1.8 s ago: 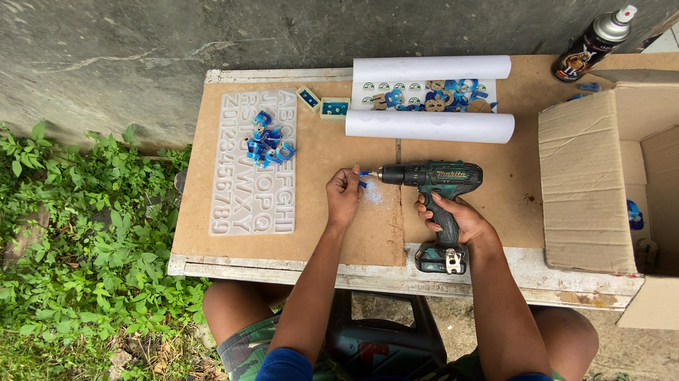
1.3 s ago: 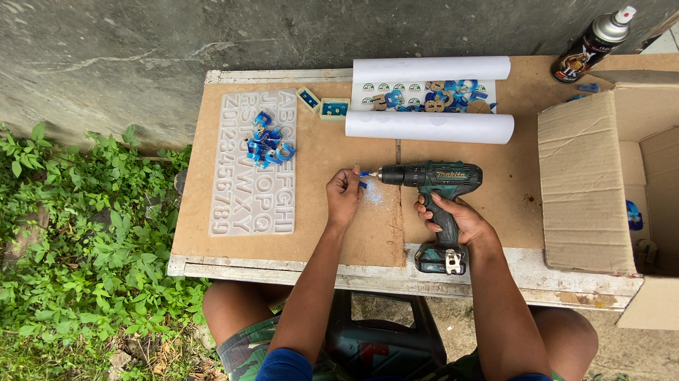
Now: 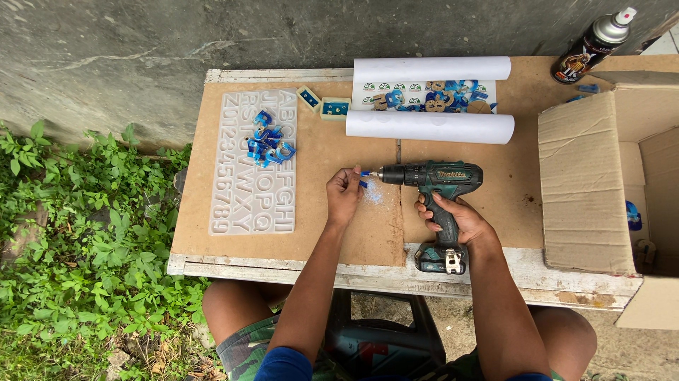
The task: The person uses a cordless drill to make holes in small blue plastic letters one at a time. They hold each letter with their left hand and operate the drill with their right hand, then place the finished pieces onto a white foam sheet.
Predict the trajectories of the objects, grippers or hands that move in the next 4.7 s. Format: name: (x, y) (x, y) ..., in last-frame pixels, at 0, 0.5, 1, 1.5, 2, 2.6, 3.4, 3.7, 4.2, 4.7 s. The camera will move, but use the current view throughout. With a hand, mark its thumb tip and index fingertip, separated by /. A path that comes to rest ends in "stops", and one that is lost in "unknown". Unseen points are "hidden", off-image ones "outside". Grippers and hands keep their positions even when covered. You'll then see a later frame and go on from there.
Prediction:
small blue plastic letter: (363, 179) (363, 180) (363, 179) (363, 179) (347, 175) (362, 201) (360, 203) (323, 188) (283, 171) (272, 165)
left hand: (358, 167)/(361, 179) (358, 168)/(360, 179) (358, 168)/(360, 179) (358, 168)/(360, 179) (339, 166)/(350, 172) (334, 180)/(371, 191) (391, 199)/(370, 195) (358, 182)/(370, 199) (287, 170)/(276, 167) (286, 142)/(257, 131)

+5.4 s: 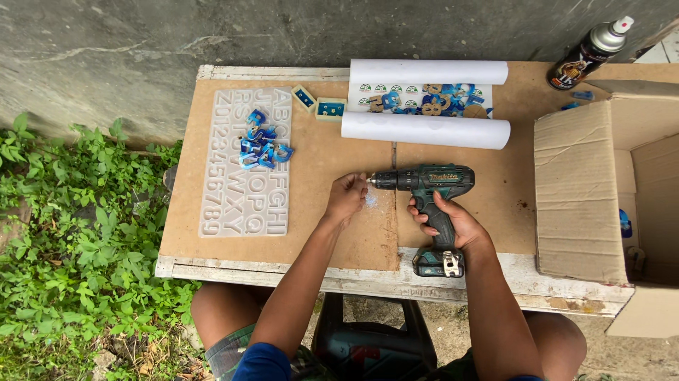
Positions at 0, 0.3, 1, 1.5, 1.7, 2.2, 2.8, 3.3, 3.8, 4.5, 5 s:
small blue plastic letter: hidden hidden hidden hidden hidden (399, 107) (381, 111) (375, 226) (365, 205) (353, 178) (354, 173)
left hand: (362, 174)/(366, 185) (360, 178)/(364, 187) (374, 163)/(367, 168) (377, 104)/(399, 101) (384, 113)/(401, 115) (397, 110)/(396, 103) (371, 106)/(382, 109) (350, 181)/(352, 185) (391, 242)/(373, 223) (360, 182)/(358, 170) (353, 168)/(350, 166)
right hand: (433, 192)/(412, 201) (433, 192)/(414, 202) (429, 196)/(416, 200) (428, 203)/(409, 211) (428, 206)/(409, 213) (428, 203)/(409, 210) (428, 198)/(409, 206) (429, 199)/(415, 200) (430, 197)/(418, 198) (432, 196)/(416, 198) (440, 191)/(417, 200)

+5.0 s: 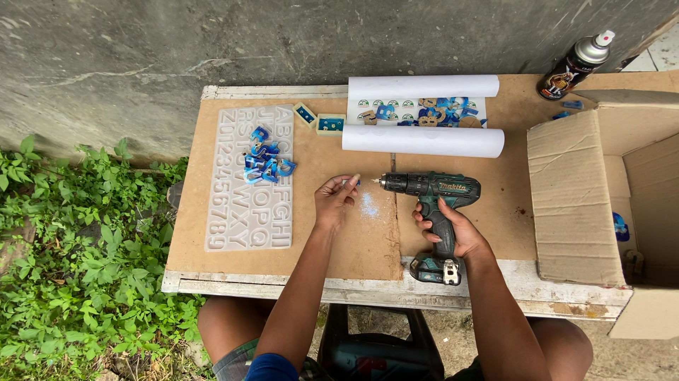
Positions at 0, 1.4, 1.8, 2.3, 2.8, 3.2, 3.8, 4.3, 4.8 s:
right hand: (439, 198)/(417, 207) (426, 219)/(415, 209) stops

